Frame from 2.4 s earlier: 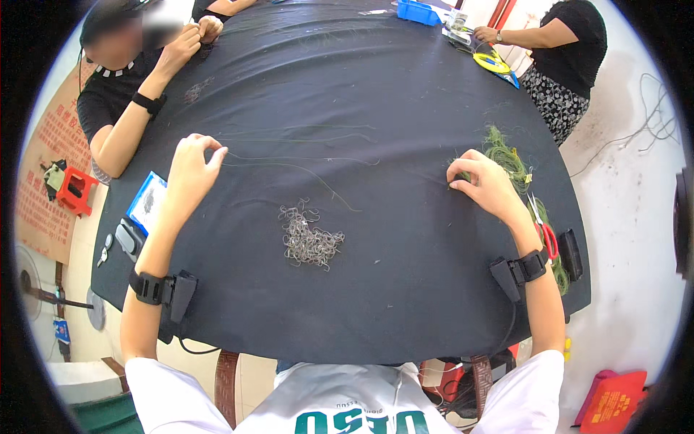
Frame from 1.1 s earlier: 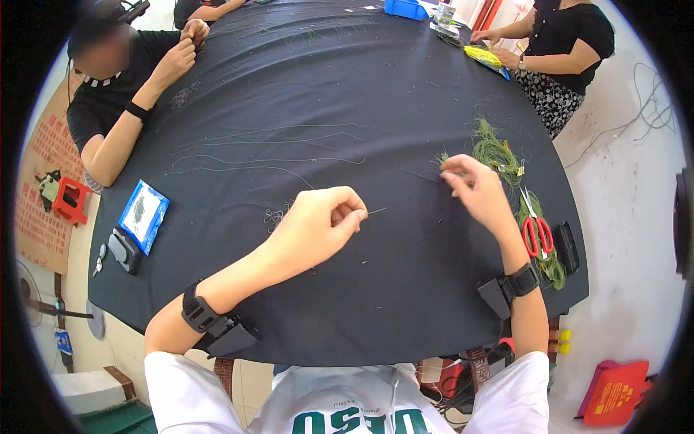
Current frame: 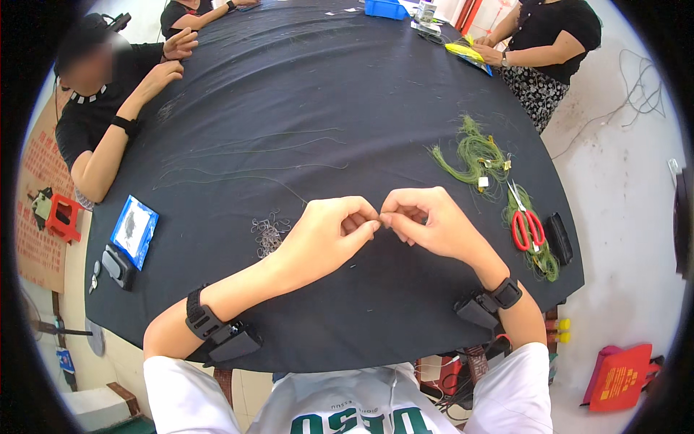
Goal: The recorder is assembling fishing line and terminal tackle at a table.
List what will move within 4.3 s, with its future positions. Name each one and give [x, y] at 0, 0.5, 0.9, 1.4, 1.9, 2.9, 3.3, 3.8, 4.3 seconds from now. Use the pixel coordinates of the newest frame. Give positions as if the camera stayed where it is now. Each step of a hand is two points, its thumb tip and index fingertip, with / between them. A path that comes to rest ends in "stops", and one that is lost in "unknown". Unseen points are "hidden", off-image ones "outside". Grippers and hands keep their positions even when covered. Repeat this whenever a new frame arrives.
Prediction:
bundle of green fishing lines: [468, 170] [468, 170] [468, 170] [468, 170] [468, 170] [468, 170] [477, 224] [473, 223] [456, 247]
left hand: [376, 228]/[374, 221] [381, 306]/[379, 275] [334, 256]/[334, 242] [357, 269]/[354, 259] [371, 289]/[368, 279] [356, 303]/[352, 292] [349, 304]/[345, 292] [344, 306]/[340, 296] [394, 281]/[410, 245]
right hand: [388, 215]/[391, 220] [481, 119]/[482, 124] [385, 255]/[385, 220] [399, 324]/[402, 317] [411, 322]/[416, 317] [488, 143]/[486, 139] [479, 204]/[480, 202] [476, 206]/[476, 203] [460, 216]/[455, 208]

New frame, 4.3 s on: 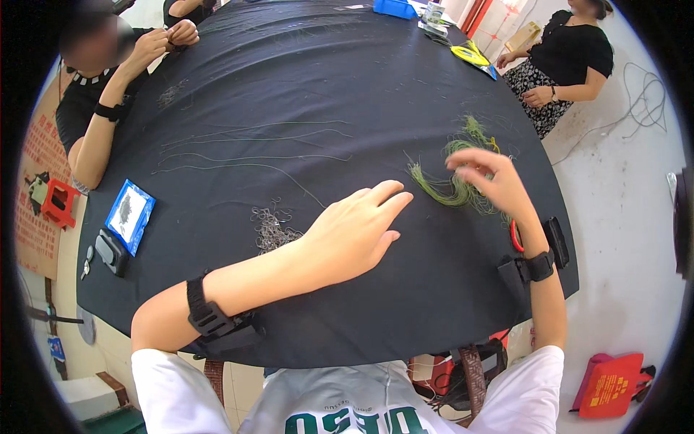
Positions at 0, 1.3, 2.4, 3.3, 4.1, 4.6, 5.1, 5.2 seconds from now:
bundle of green fishing lines: [453, 193] [450, 200] [449, 203] [467, 154] stops
single green fishing line: hidden hidden [403, 212] [380, 315] [369, 312] [374, 306] [378, 301] [379, 300]
left hand: [393, 235]/[407, 196] [398, 193]/[397, 181] [383, 214]/[383, 214] [308, 252]/[307, 251] [297, 218]/[295, 209] [300, 227]/[296, 218] [289, 222]/[290, 210] [290, 225]/[291, 215]
right hand: [462, 172]/[456, 165] [456, 195]/[457, 185] [456, 194]/[457, 189] [497, 159]/[489, 144] [340, 221]/[338, 228] unknown

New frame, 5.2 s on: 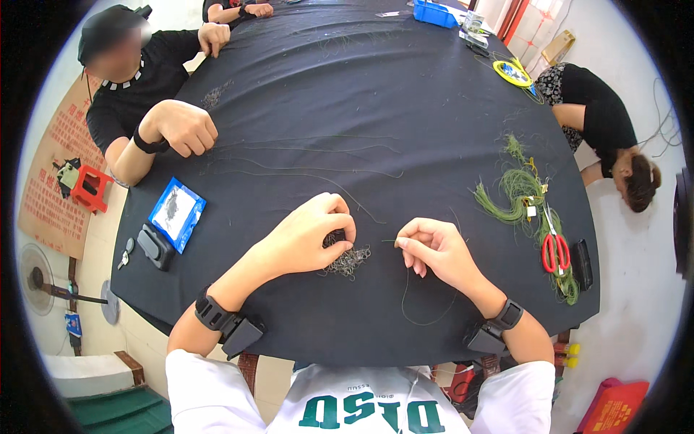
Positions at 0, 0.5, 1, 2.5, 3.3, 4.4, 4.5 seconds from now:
single green fishing line: [420, 323] [421, 324] [422, 322] [421, 319] [426, 317] [399, 314] [399, 316]
left hand: [345, 248]/[347, 239] [347, 250]/[348, 243] [350, 249]/[348, 239] [380, 255]/[384, 246] [375, 242]/[377, 239] [391, 250]/[401, 256] [390, 249]/[399, 253]
right hand: [402, 240]/[399, 246] [402, 239]/[398, 245] [402, 238]/[397, 243] [397, 253]/[393, 249] [460, 206]/[466, 197] [407, 254]/[406, 246] [408, 254]/[405, 247]

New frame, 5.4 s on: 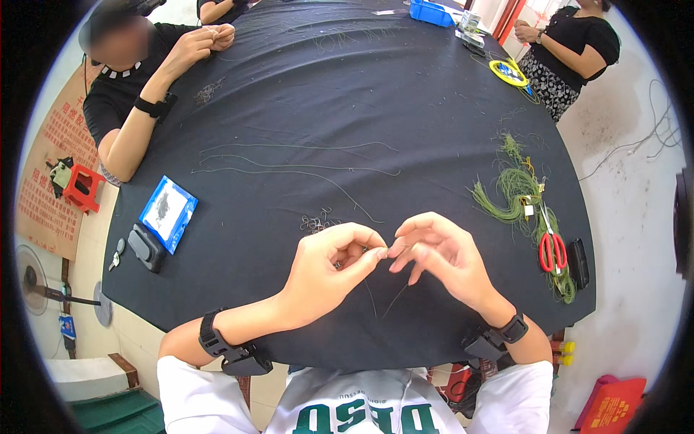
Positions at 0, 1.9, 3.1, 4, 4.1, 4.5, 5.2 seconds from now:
single green fishing line: [388, 308] [396, 289] [400, 283] [399, 271] [422, 243] [422, 254] [417, 256]
small metal fishing hook: [387, 251] [386, 260] [396, 253] [431, 218] [434, 221] [436, 231] [427, 213]
left hand: [377, 255]/[378, 245] [380, 260]/[385, 261] [390, 254]/[394, 252] [404, 221]/[413, 214] [404, 222]/[414, 215] [413, 232]/[424, 222] [402, 218]/[413, 208]
right hand: [409, 252]/[400, 233] [402, 267]/[401, 260] [412, 260]/[407, 252] [461, 234]/[455, 194] [461, 225]/[456, 185] [444, 233]/[437, 227] [443, 227]/[438, 220]

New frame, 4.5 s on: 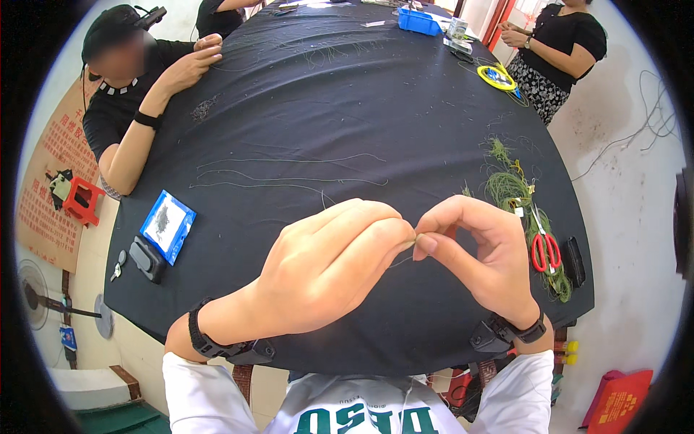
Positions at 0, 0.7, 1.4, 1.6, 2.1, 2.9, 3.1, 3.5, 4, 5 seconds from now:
single green fishing line: [403, 260] [400, 263] [412, 281] [402, 289] [397, 275] [407, 243] [419, 242] [420, 246] [393, 263] [424, 249]
small metal fishing hook: [415, 239] [407, 222] [403, 211] [402, 208] [399, 203] [406, 219] [413, 226] [413, 235] [406, 235] [419, 248]
left hand: [395, 240]/[403, 230] [384, 227]/[393, 218] [387, 219]/[390, 208] [386, 213]/[391, 204] [380, 213]/[385, 200] [383, 216]/[391, 211] [387, 224]/[400, 219] [390, 233]/[402, 225] [383, 239]/[392, 230] [394, 243]/[405, 239]
right hand: [424, 240]/[418, 235] [424, 234]/[419, 228] [433, 211]/[425, 210] [423, 220]/[415, 218] [414, 225]/[398, 224] [421, 244]/[422, 231] [433, 231]/[436, 215] [432, 218]/[432, 206] [408, 238]/[400, 226] [437, 228]/[435, 215]

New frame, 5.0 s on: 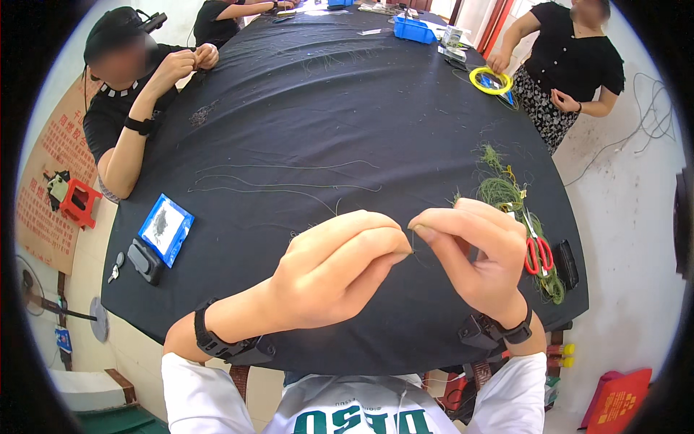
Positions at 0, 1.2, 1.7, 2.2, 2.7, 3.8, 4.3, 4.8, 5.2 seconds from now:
single green fishing line: [416, 252] [412, 212] [410, 234] [412, 231] [442, 243] [411, 243] [415, 250] [417, 246] [410, 235]
small metal fishing hook: [412, 251] [413, 247] [399, 225] [391, 215] [398, 226] [406, 236] stops
left hand: [388, 246]/[398, 242] [386, 238]/[398, 236] [375, 226]/[382, 218] [373, 223]/[376, 212] [375, 229]/[381, 219] [386, 240]/[395, 232] [382, 242]/[390, 234] stops
right hand: [429, 232]/[427, 219] [432, 251]/[437, 239] [429, 241]/[430, 234] [440, 221]/[437, 218] [479, 198]/[478, 190] [423, 245]/[422, 232] [432, 245]/[425, 234] [434, 239]/[423, 229] [435, 235]/[424, 229]

